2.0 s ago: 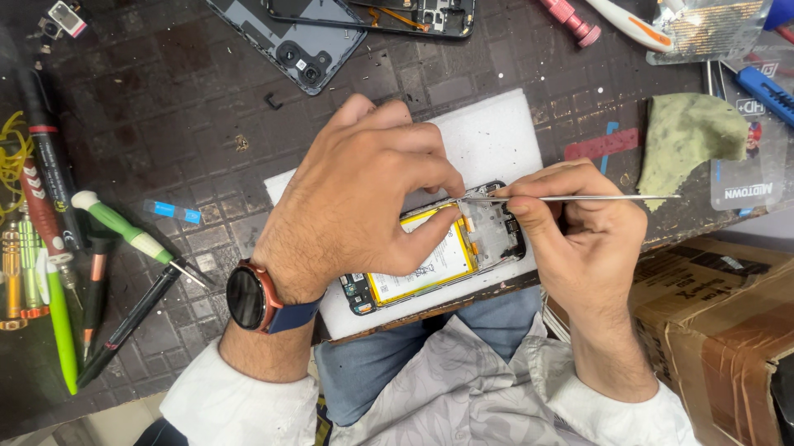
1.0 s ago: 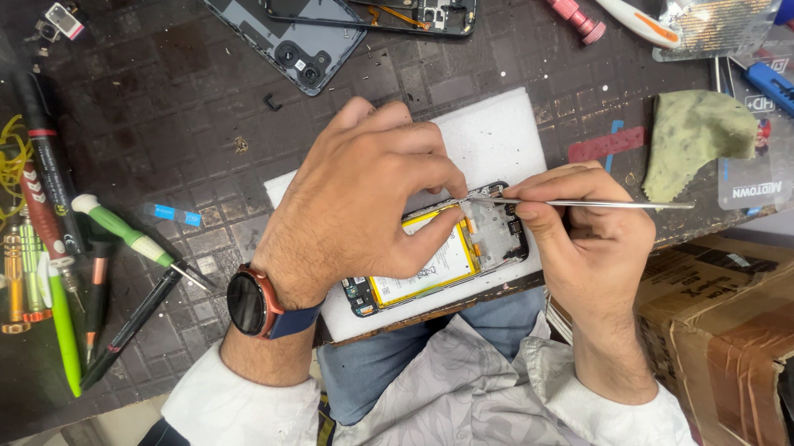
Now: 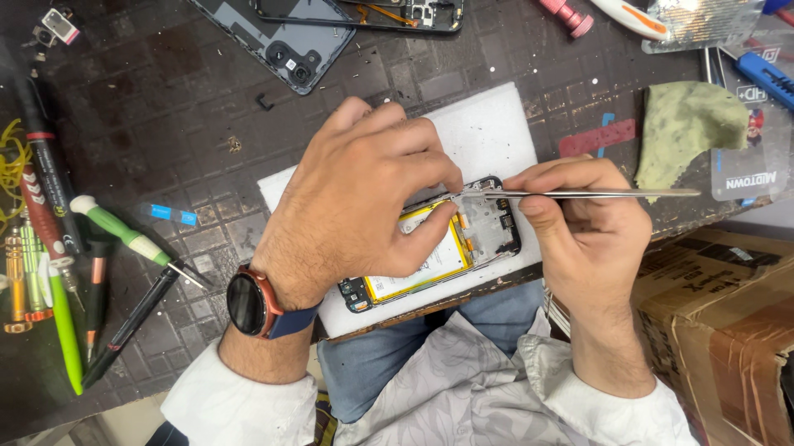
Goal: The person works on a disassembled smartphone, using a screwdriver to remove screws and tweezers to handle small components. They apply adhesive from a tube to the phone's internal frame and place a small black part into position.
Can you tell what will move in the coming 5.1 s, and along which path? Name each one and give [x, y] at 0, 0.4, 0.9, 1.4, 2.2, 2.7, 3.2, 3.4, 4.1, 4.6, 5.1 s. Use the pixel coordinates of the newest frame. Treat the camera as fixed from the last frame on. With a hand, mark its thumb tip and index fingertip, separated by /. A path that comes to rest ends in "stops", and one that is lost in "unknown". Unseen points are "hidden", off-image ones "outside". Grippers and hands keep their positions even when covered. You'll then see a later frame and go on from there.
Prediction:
metal tweezers: [578, 193] [573, 194] [571, 208] [578, 256] [538, 256] [533, 254] [527, 252] [527, 253] [514, 243] [516, 246] [565, 251]
left hand: [451, 214]/[448, 194] [450, 214]/[448, 193] [480, 217]/[475, 192] [489, 219]/[489, 212] [430, 215]/[484, 186] [428, 216]/[472, 184] [426, 215]/[472, 183] [425, 216]/[471, 184] [429, 215]/[473, 183] [430, 215]/[472, 184] [444, 210]/[475, 181]
right hand: [521, 195]/[536, 189] [515, 197]/[528, 184] [503, 203]/[520, 199] [529, 240]/[547, 228] [529, 266]/[539, 248] [525, 258]/[540, 243] [520, 257]/[534, 243] [522, 257]/[532, 243] [520, 255]/[514, 226] [518, 252]/[517, 235] [556, 249]/[565, 235]

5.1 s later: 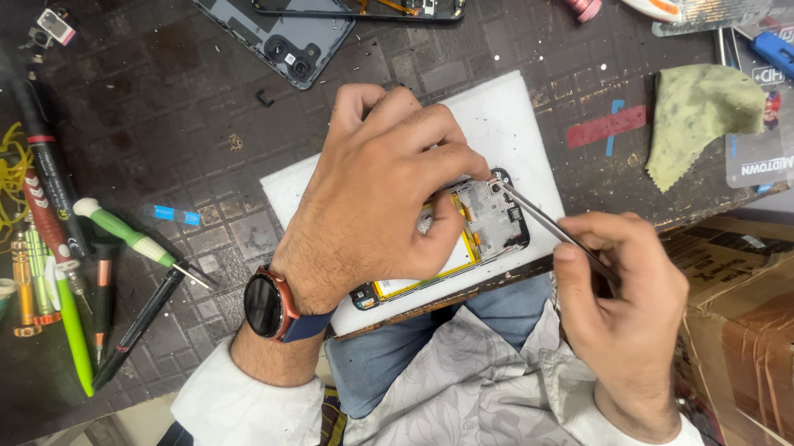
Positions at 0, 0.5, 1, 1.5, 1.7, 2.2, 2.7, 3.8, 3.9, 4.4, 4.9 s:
metal tweezers: [573, 244] [628, 267] [577, 196] [583, 180] stops
left hand: [448, 204]/[480, 174] [508, 243]/[506, 228] [445, 190]/[467, 147] [443, 197]/[461, 171] stops
right hand: [564, 242]/[573, 228] [587, 305]/[585, 249] [530, 185]/[537, 178] [524, 179]/[527, 183] [523, 179]/[526, 180] [512, 183]/[517, 186] [516, 182]/[519, 182] [513, 183]/[516, 189] [511, 183]/[515, 188] [512, 182]/[515, 180] [508, 183]/[512, 180]

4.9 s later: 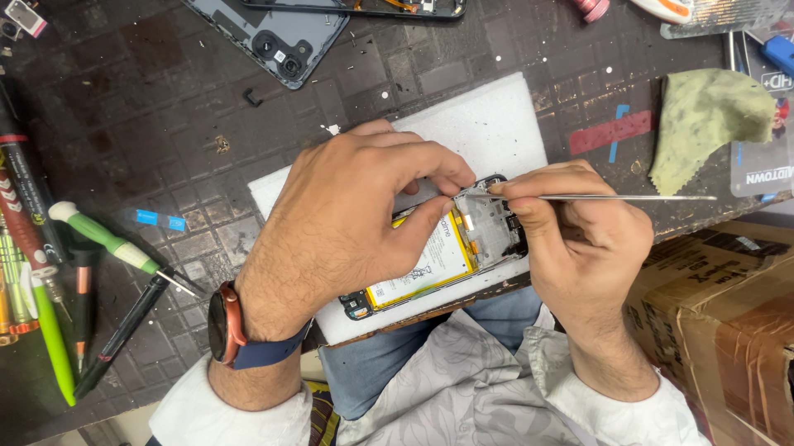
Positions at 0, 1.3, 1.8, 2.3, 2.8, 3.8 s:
metal tweezers: [588, 197] [579, 201] [586, 198] [621, 224] [638, 233] [594, 92]
left hand: [442, 205]/[460, 181] [438, 206]/[456, 182] [441, 213]/[458, 188] [470, 228]/[463, 218] [452, 240]/[452, 231] [441, 219]/[428, 221]
right hand: [510, 192]/[514, 189] [502, 192]/[507, 193] [509, 197]/[516, 192] [535, 198]/[536, 192] [527, 205]/[536, 200] [718, 91]/[758, 71]

